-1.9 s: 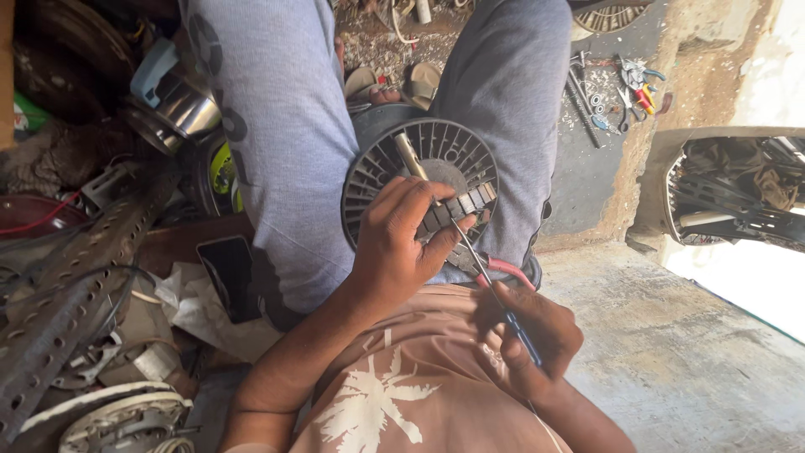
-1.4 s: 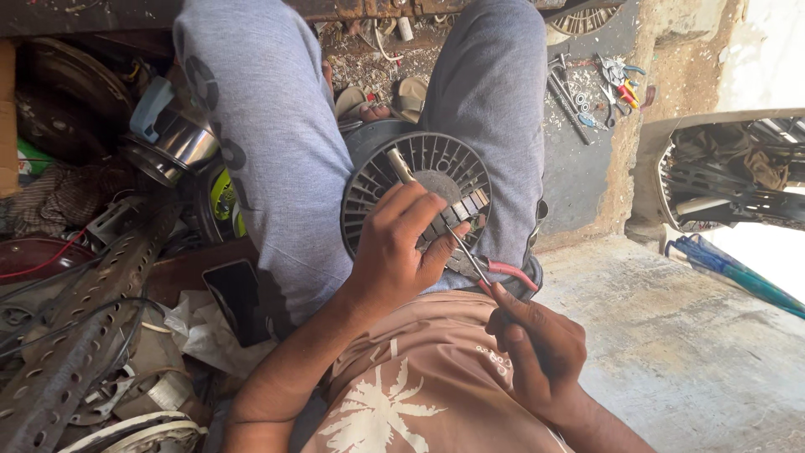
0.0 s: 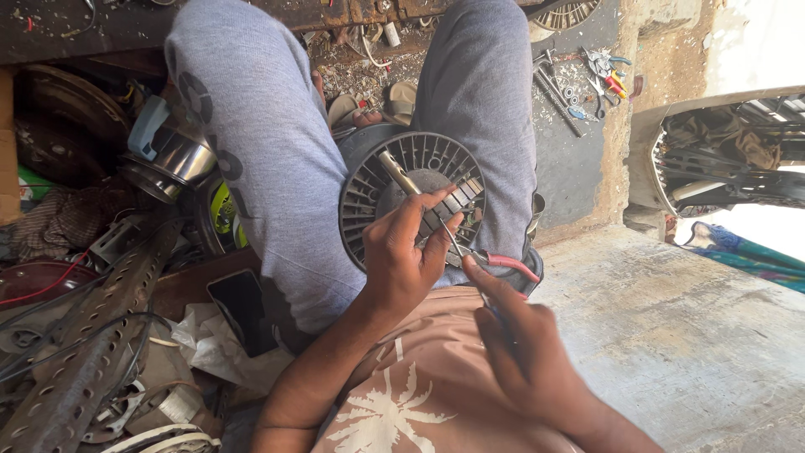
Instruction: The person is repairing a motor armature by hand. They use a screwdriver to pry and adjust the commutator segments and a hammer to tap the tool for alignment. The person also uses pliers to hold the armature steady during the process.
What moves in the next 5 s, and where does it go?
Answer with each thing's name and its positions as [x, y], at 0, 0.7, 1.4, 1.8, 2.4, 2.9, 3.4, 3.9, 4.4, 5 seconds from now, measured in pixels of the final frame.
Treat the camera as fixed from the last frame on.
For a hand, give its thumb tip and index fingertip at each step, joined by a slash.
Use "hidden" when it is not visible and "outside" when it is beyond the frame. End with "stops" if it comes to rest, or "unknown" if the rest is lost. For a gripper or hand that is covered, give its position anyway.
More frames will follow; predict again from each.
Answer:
blue-handled screwdriver: [483, 287] [487, 284] [479, 299] [639, 318] [593, 142] [564, 104] [543, 131] [553, 149] [603, 178] [618, 171]
left hand: [458, 216]/[446, 196] [454, 220]/[440, 197] [452, 222]/[438, 201] [462, 230]/[444, 204] [485, 216]/[465, 194] [486, 215]/[465, 189] [482, 211]/[464, 194] [483, 214]/[464, 195] [484, 214]/[463, 194] [481, 219]/[461, 203]
right hand: [486, 322]/[474, 264] [494, 309]/[475, 257] [472, 334]/[465, 306] [615, 260]/[595, 269] [646, 125]/[621, 135] [580, 110]/[549, 141] [554, 136]/[535, 169] [559, 149]/[544, 183] [617, 183]/[574, 195] [642, 174]/[608, 186]

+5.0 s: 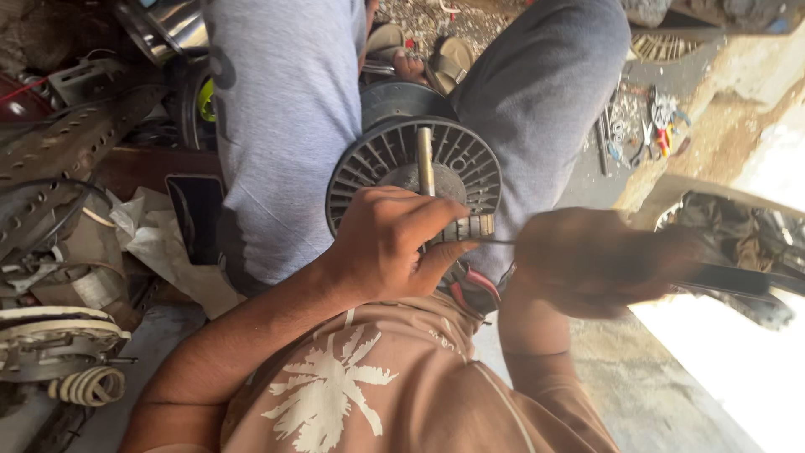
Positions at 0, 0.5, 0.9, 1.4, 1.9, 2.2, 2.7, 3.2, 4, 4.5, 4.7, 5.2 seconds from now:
motor armature with steel shaft: [450, 228] [457, 235] [457, 247] [434, 241] [451, 254] [455, 241] [457, 229] [457, 229] [446, 230] [461, 223] [458, 224] [451, 226]
blue-handled screwdriver: [654, 267] [682, 309] [587, 244] [477, 197] [616, 319] [651, 299] [663, 248] [661, 240] [638, 266] [651, 259] [629, 267] [605, 227]
left hand: [477, 244]/[464, 216] [470, 257]/[460, 226] [467, 273]/[457, 243] [417, 255]/[413, 224] [460, 284]/[448, 244] [465, 281]/[455, 249] [464, 259]/[458, 228] [469, 256]/[461, 224] [471, 251]/[458, 224] [479, 245]/[462, 211] stops
right hand: [677, 282]/[634, 279] [714, 313]/[728, 290] [596, 253]/[581, 229] [495, 237]/[513, 180] [643, 327]/[621, 314] [692, 312]/[636, 302] [732, 264]/[653, 256] [717, 256]/[651, 243] [670, 277]/[604, 270] [658, 289]/[588, 278] [613, 290]/[555, 269] [533, 235]/[539, 247]

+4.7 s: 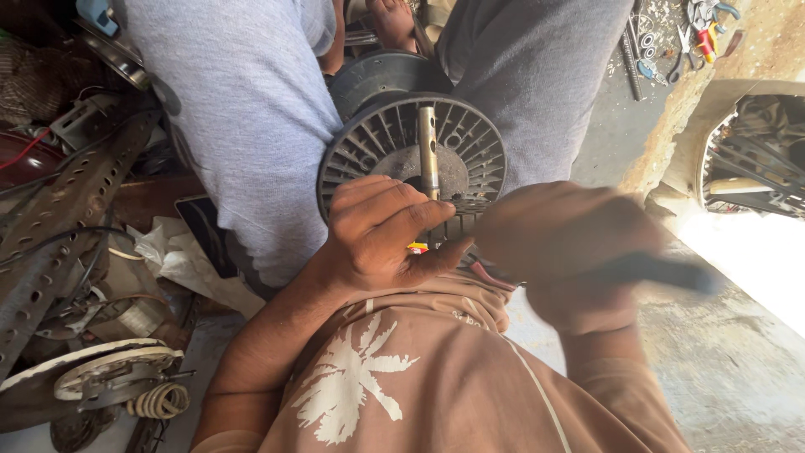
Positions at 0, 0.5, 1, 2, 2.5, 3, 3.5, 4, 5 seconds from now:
motor armature with steel shaft: [445, 223] [438, 226] [443, 223] [444, 229] [435, 229] [435, 228] [432, 226] [485, 299] [464, 252]
blue-handled screwdriver: [616, 267] [592, 217] [631, 239] [634, 254] [564, 265] [539, 263] [532, 278] [567, 301] [523, 260]
red-handled pliers: [487, 271] [487, 271] [487, 271] [487, 271] [487, 271] [487, 271] [487, 271] [487, 271] [471, 272]
left hand: [470, 242]/[444, 210] [470, 243]/[443, 210] [465, 239]/[440, 209] [469, 245]/[445, 212] [466, 241]/[442, 210] [463, 244]/[450, 205] [458, 239]/[468, 199] [554, 313]/[566, 229] [513, 333]/[514, 286]
right hand: [598, 297]/[539, 273] [513, 237]/[526, 244] [561, 191]/[575, 193] [639, 303]/[585, 240] [558, 301]/[522, 258] [529, 301]/[505, 262] [519, 314]/[500, 274] [554, 349]/[517, 271] [468, 295]/[487, 257]

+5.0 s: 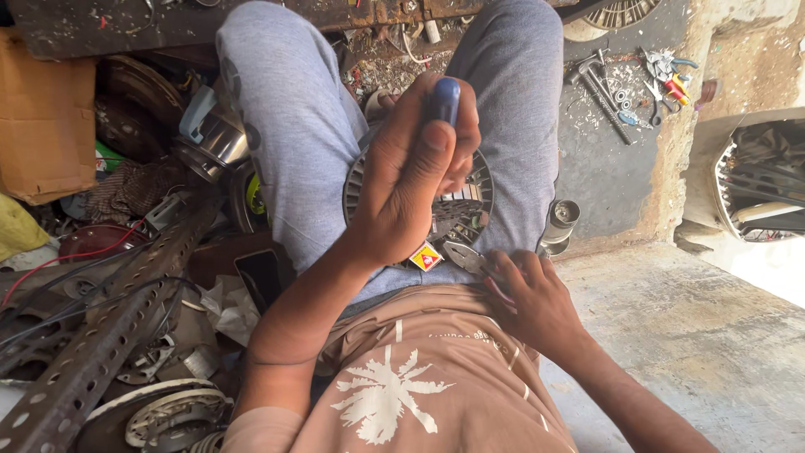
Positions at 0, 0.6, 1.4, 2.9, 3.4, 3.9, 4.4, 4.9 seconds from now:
motor armature with steel shaft: [453, 210] [453, 210] [453, 210] [453, 210] [453, 210] [459, 211] [478, 197] [460, 185]
blue-handled screwdriver: [441, 111] [464, 106] [451, 122] [440, 123] [453, 130] [476, 132] [484, 98] [456, 49]
red-handled pliers: [484, 268] [482, 263] [529, 110] [547, 92] [560, 92] [470, 173] [469, 184] [464, 162]
left hand: [436, 135]/[458, 157] [460, 127]/[475, 144] [457, 142]/[468, 144] [447, 139]/[452, 151] [462, 146]/[460, 156] [483, 144]/[488, 155] [493, 114]/[496, 131] [485, 100]/[481, 104]
right hand: [488, 294]/[495, 252] [489, 291]/[497, 247] [613, 198]/[555, 67] [597, 186]/[561, 92] [608, 197]/[601, 89] [453, 200]/[466, 142] [458, 203]/[460, 166] [463, 196]/[450, 132]

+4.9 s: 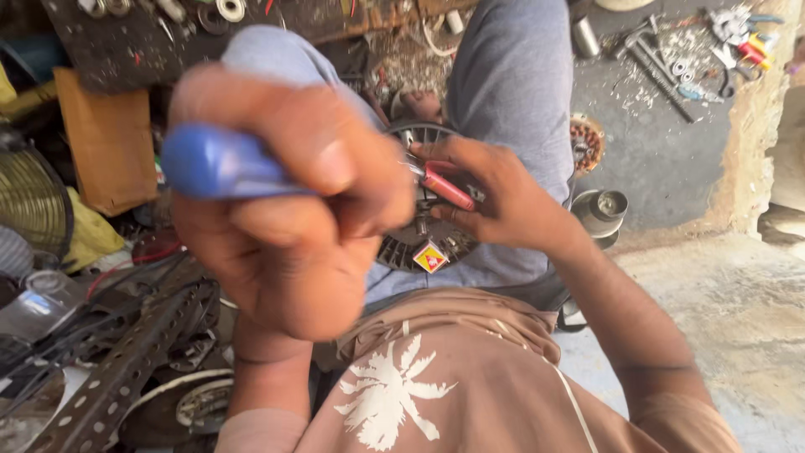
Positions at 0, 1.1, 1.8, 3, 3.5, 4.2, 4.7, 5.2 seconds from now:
motor armature with steel shaft: [430, 204] [440, 213] [438, 223] [425, 219] [425, 219] [425, 219] [426, 213] [418, 200]
blue-handled screwdriver: [258, 169] [402, 135] [415, 147] [404, 143] [410, 154] [407, 148] [406, 143] [285, 201]
red-handled pliers: [434, 179] [403, 129] [394, 129] [559, 151] [495, 170] [474, 197] [436, 179] [427, 148]
left hand: [268, 239]/[331, 196] [404, 151]/[429, 154] [418, 161]/[440, 163] [401, 163]/[428, 162] [415, 167]/[437, 162] [404, 166]/[427, 160] [397, 164]/[428, 162] [360, 238]/[371, 207]
right hand: [435, 215]/[414, 150] [432, 208]/[429, 149] [431, 215]/[428, 155] [553, 243]/[535, 168] [546, 241]/[502, 120] [522, 262]/[481, 131] [422, 231]/[425, 138] [430, 208]/[430, 136]

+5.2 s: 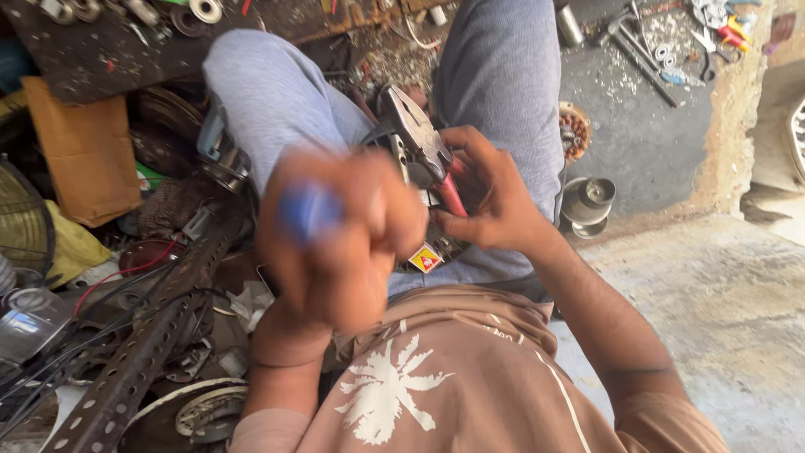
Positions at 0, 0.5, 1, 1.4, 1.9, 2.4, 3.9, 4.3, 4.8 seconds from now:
motor armature with steel shaft: [428, 208] [425, 230] [424, 233] [430, 232] [430, 232] [430, 232] [415, 220] [417, 207] [426, 232]
blue-handled screwdriver: [311, 211] [396, 147] [400, 153] [411, 152] [425, 154] hidden hidden [374, 233] [390, 280]
red-handled pliers: [434, 157] [440, 168] [440, 169] [484, 140] [520, 165] [505, 169] [446, 166] [494, 180] [488, 212]
left hand: [384, 246]/[391, 215] [401, 174]/[424, 173] [405, 176]/[428, 170] [413, 176]/[433, 172] [426, 174]/[446, 168] [413, 163]/[440, 149] [437, 286]/[411, 282] [414, 218]/[370, 217] [426, 248]/[389, 259]
right hand: [438, 216]/[436, 145] [436, 218]/[433, 148] [433, 220]/[433, 149] [486, 215]/[492, 121] [562, 225]/[531, 122] [575, 235]/[533, 132] [456, 222]/[443, 149] [491, 229]/[493, 159] [492, 245]/[496, 196]

